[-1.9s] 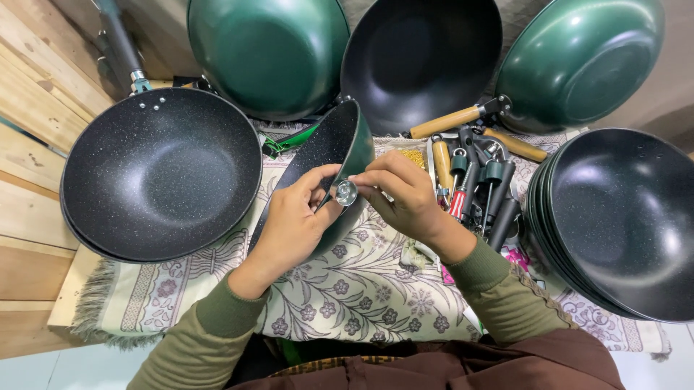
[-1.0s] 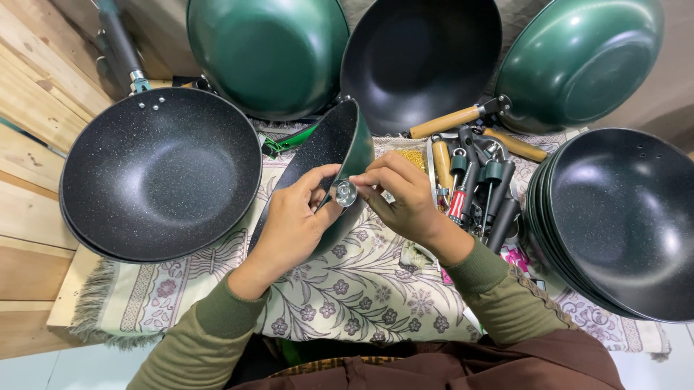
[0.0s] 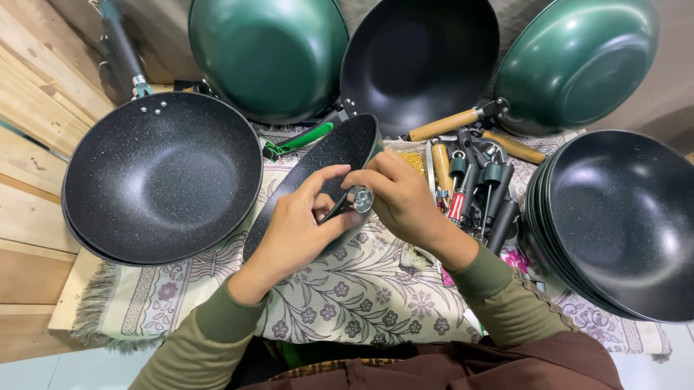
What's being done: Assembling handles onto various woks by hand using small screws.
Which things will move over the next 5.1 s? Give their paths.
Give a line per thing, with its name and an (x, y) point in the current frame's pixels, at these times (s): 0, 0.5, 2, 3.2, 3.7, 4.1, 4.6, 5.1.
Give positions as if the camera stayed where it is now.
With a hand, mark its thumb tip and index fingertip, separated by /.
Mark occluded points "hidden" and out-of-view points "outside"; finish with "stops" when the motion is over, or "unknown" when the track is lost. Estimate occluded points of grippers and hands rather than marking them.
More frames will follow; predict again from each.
green wok with speckled interior and metal handle bracket: (322, 184) (322, 185) (320, 182) (318, 183) (315, 186) (311, 191) stops
small silver screw: hidden hidden hidden hidden (388, 109) (310, 168) hidden hidden
left hand: (356, 219)/(346, 170) (319, 227)/(319, 235) (305, 212)/(299, 235) (308, 211)/(303, 234) (310, 213)/(303, 237) (312, 214)/(305, 240) stops
right hand: (358, 179)/(341, 181) (365, 166)/(351, 168) (392, 212)/(391, 210) (411, 191)/(410, 183) (394, 113)/(390, 105) (315, 168)/(313, 163) (330, 196)/(324, 191) (336, 201)/(336, 199)

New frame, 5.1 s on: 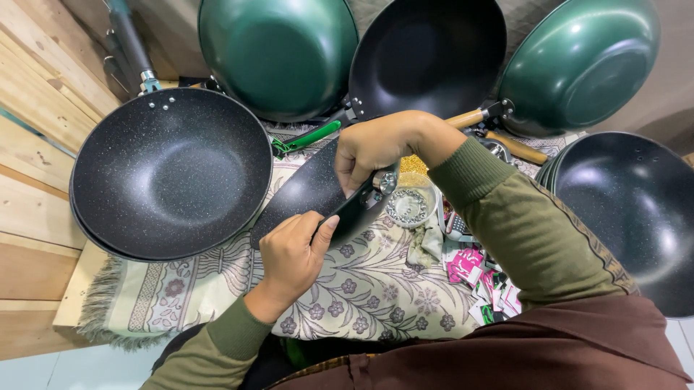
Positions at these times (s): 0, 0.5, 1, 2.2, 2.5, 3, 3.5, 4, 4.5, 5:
green wok with speckled interior and metal handle bracket: (327, 191) (328, 192) (328, 188) (332, 186) (335, 182) (337, 178) (333, 176) (333, 177) (330, 177) (326, 176)
left hand: (333, 212)/(324, 234) (333, 212)/(325, 233) (333, 211)/(323, 233) (361, 212)/(360, 210) (366, 203)/(373, 196) (358, 209)/(367, 201) (356, 209)/(364, 202) (355, 209)/(365, 202) (353, 210)/(361, 201) (350, 209)/(360, 200)
right hand: (352, 197)/(351, 196) (357, 194)/(358, 198) (359, 173)/(361, 192) (389, 179)/(363, 196) (381, 186)/(375, 179) (408, 198)/(404, 195) (413, 200)/(417, 200) (409, 202)/(410, 202) (410, 210)/(410, 204) (402, 175)/(407, 166)

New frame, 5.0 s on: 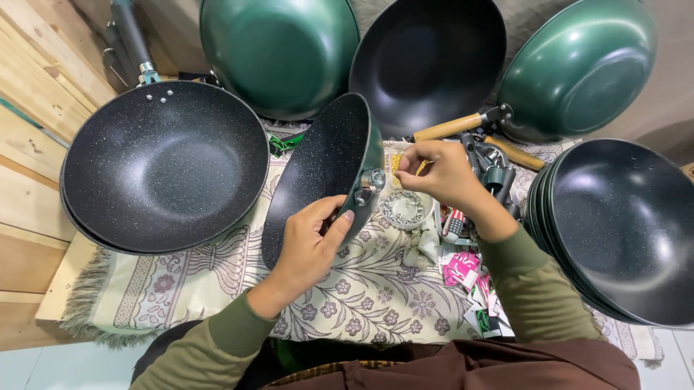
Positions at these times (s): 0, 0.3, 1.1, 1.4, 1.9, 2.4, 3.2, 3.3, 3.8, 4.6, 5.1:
small silver nut: (396, 173) (370, 201) (361, 201) stops
right hand: (400, 178)/(405, 169) (374, 205)/(377, 198) (365, 195)/(365, 201) (364, 194)/(363, 203) (366, 194)/(364, 203) (365, 196)/(365, 194) (361, 197)/(362, 196) (361, 197)/(362, 195) (364, 196)/(364, 198) (358, 201)/(366, 198) (387, 192)/(363, 194)

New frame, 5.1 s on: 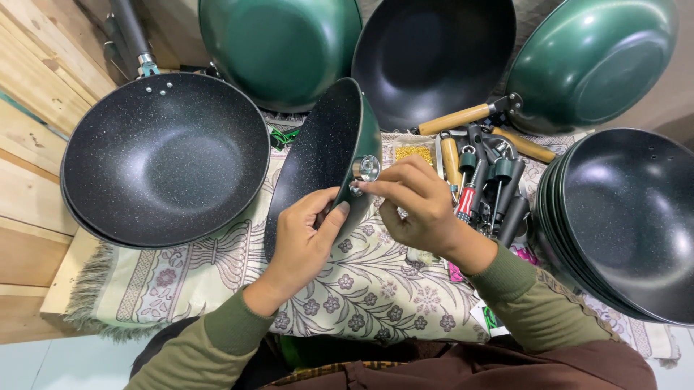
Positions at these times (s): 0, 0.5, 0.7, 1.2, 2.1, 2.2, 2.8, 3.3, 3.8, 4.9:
right hand: (388, 184)/(363, 186) (390, 186)/(361, 184) (390, 185)/(361, 184) (389, 186)/(356, 184) (362, 188)/(359, 183) (363, 186)/(358, 189) (366, 185)/(356, 190) (360, 190)/(362, 187) stops

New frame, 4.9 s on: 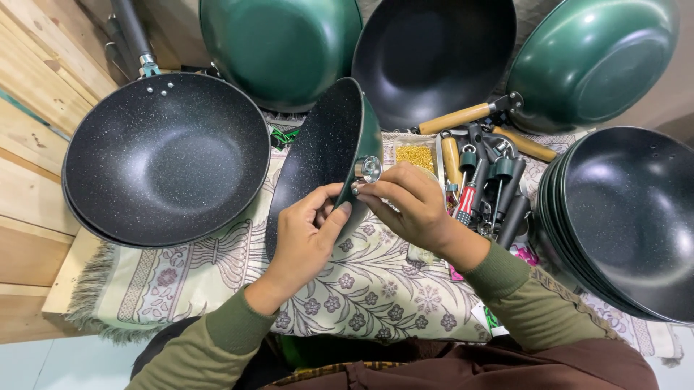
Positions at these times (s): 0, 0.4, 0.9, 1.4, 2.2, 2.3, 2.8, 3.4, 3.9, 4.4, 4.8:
clear round plastic tub of screws: hidden hidden (419, 185) (419, 185) (419, 185) (419, 185) (419, 185) (419, 185) (400, 175) (379, 143) (381, 134)
left hand: (346, 204)/(354, 190) (348, 205)/(356, 195) (347, 206)/(355, 205) (348, 204)/(358, 202) (348, 206)/(358, 205) (348, 205)/(358, 205) (346, 202)/(358, 199) (341, 199)/(351, 194) (344, 200)/(354, 196) stops
right hand: (363, 190)/(363, 189) (360, 190)/(364, 187) (359, 193)/(367, 194) (365, 185)/(362, 187) (361, 191)/(365, 190) (360, 191)/(367, 193) (372, 182)/(380, 181) (421, 176)/(420, 157) (394, 174)/(398, 166) (385, 156)/(395, 148) (376, 168)/(388, 146)

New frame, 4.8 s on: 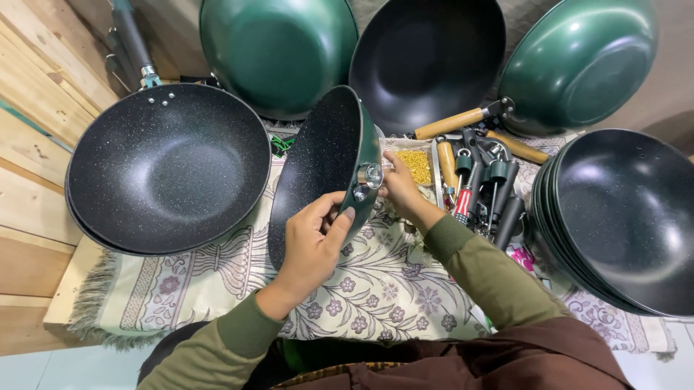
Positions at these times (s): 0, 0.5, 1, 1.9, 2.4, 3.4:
green wok with speckled interior and metal handle bracket: (327, 174) (338, 198) (363, 234) (358, 253) (359, 245) (359, 238)
clear round plastic tub of screws: (380, 139) (372, 139) (365, 139) stops
small silver screw: hidden hidden (439, 191) (361, 173) (359, 170) (367, 166)
left hand: (349, 207)/(358, 201) (395, 228)/(396, 214) (452, 261)/(445, 200) (303, 180)/(300, 175) (299, 177)/(302, 173) (459, 204)/(464, 182)
right hand: (374, 173)/(385, 151) (363, 277)/(399, 189) (440, 223)/(430, 185) (407, 186)/(401, 167) (417, 191)/(422, 181) (468, 183)/(485, 165)

